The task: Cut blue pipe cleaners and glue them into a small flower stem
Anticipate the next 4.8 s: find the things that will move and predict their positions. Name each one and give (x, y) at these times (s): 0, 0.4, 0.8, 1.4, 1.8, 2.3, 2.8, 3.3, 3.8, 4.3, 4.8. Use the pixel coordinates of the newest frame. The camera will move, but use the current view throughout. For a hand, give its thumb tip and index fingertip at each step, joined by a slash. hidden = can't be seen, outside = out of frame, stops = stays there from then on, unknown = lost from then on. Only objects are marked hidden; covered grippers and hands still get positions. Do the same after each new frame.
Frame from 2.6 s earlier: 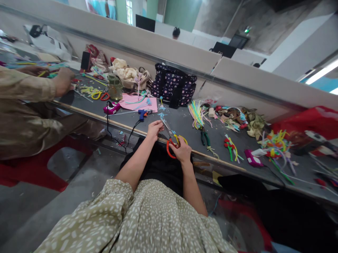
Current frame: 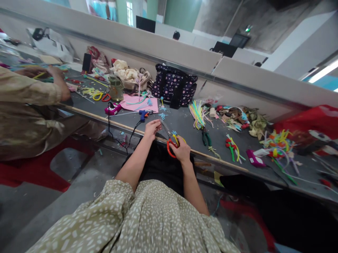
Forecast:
red and yellow handled scissors: (172, 138) (172, 139) (172, 139) (172, 139) (173, 140) (172, 139) (171, 139) (171, 139) (171, 140) (175, 138) (180, 133)
right hand: (170, 143)/(175, 137) (171, 144)/(175, 138) (170, 143)/(175, 138) (171, 142)/(175, 138) (170, 144)/(176, 138) (170, 144)/(174, 139) (170, 144)/(175, 139) (170, 144)/(175, 139) (169, 143)/(174, 139) (173, 141)/(179, 138) (179, 136)/(182, 135)

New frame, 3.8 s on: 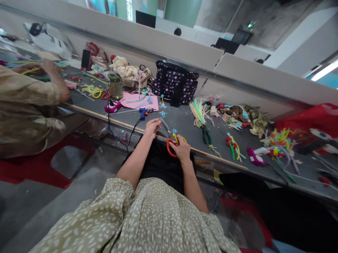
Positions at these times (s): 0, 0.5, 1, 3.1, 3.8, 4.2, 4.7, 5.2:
red and yellow handled scissors: (172, 138) (175, 136) (180, 132) (190, 130) (190, 130) (189, 130) (185, 131) (177, 135)
small blue pipe cleaner piece: (161, 122) (161, 121) (164, 116) hidden hidden hidden hidden hidden
small blue pipe cleaner piece: hidden hidden hidden (172, 128) (171, 126) (170, 125) (168, 123) (165, 120)
left hand: (163, 121)/(160, 120) (163, 121)/(160, 119) (166, 117)/(164, 116) (172, 129)/(175, 130) (170, 126)/(171, 127) (170, 126)/(171, 126) (167, 123)/(169, 123) (167, 120)/(165, 120)
right hand: (170, 142)/(175, 138) (174, 139)/(179, 136) (179, 134)/(182, 133) (188, 130)/(188, 135) (188, 131)/(189, 135) (187, 132)/(189, 135) (184, 134)/(186, 135) (175, 141)/(180, 137)

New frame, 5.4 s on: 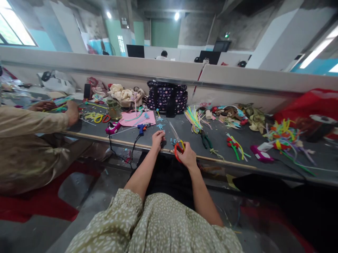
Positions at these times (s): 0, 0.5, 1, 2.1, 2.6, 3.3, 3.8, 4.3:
red and yellow handled scissors: (178, 143) (173, 147) (173, 147) (173, 148) (173, 148) (173, 147) (175, 145) (173, 148)
right hand: (175, 149)/(183, 143) (173, 150)/(176, 146) (173, 151)/(176, 146) (173, 151)/(177, 147) (173, 151)/(177, 146) (173, 150)/(177, 146) (173, 149)/(179, 145) (173, 151)/(177, 147)

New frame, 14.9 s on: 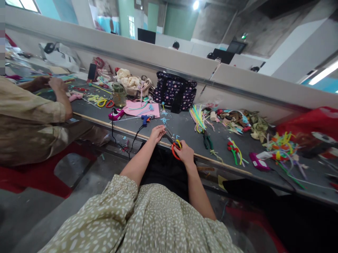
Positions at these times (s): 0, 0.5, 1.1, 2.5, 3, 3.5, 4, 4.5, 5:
red and yellow handled scissors: (174, 143) (175, 143) (174, 143) (173, 143) (173, 143) (173, 143) (174, 143) (180, 140) (179, 139)
small blue pipe cleaner piece: (165, 128) (165, 128) (165, 127) (166, 127) (165, 127) (165, 127) (165, 127) (165, 126) (162, 121)

